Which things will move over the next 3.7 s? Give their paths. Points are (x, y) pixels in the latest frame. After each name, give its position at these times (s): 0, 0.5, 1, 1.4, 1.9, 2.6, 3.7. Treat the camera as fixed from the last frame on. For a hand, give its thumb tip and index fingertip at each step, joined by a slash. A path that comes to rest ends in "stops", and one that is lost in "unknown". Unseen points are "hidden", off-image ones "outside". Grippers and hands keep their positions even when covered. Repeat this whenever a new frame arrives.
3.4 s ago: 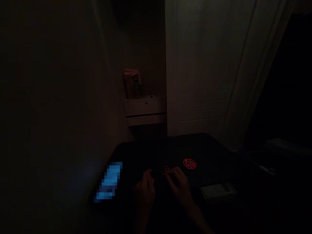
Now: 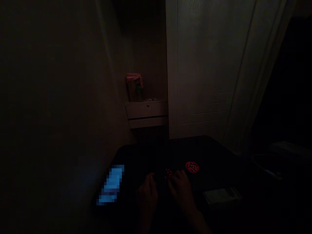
right hand: (171, 179)/(166, 179) (173, 176)/(168, 175) (162, 186)/(160, 183) (160, 187)/(157, 186) (162, 185)/(160, 188) (165, 185)/(161, 185) (173, 178)/(169, 183)

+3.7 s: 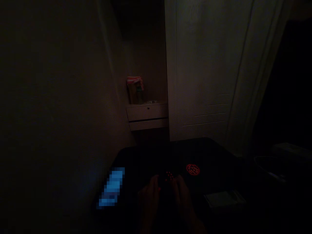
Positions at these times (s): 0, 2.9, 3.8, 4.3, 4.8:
right hand: (174, 180)/(171, 185) (188, 196)/(181, 207) (170, 171)/(170, 170) (169, 172)/(167, 173) (169, 177)/(165, 175)

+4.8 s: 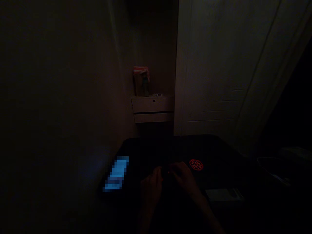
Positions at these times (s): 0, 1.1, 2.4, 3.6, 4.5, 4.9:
right hand: (172, 170)/(168, 167) (172, 170)/(168, 168) (173, 170)/(169, 168) (164, 181)/(160, 176) (164, 182)/(158, 179) (163, 181)/(161, 181)

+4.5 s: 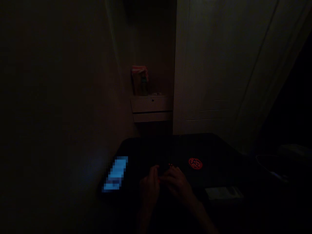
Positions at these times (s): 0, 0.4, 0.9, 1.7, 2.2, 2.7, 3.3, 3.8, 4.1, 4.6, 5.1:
right hand: (164, 181)/(158, 179) (163, 181)/(161, 180) (168, 175)/(165, 177) (169, 175)/(164, 173) (168, 174)/(164, 174) (169, 176)/(164, 172) (168, 174)/(164, 175) (168, 173)/(166, 175) (171, 173)/(166, 173) (170, 173)/(165, 174) (169, 173)/(168, 176)

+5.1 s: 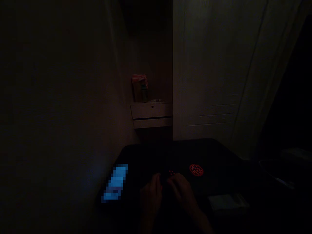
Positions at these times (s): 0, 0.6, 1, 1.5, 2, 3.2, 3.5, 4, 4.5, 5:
right hand: (170, 180)/(169, 183) (168, 181)/(168, 182) (170, 182)/(166, 182) (172, 181)/(166, 179) (172, 181)/(166, 178) (173, 183)/(166, 178) (172, 182)/(166, 178) (174, 175)/(171, 171) (176, 174)/(173, 174) (174, 174)/(172, 174)

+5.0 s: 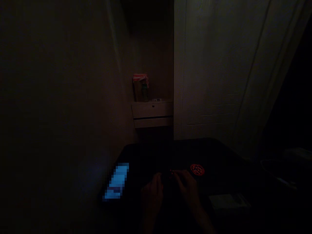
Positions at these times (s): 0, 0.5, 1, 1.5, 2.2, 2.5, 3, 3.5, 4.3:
right hand: (175, 174)/(173, 174) (171, 172)/(169, 171) (171, 171)/(170, 172) (173, 171)/(170, 171) (165, 189)/(159, 184) (164, 189)/(161, 187) (166, 189)/(163, 188) (167, 187)/(165, 186) (174, 177)/(171, 180)

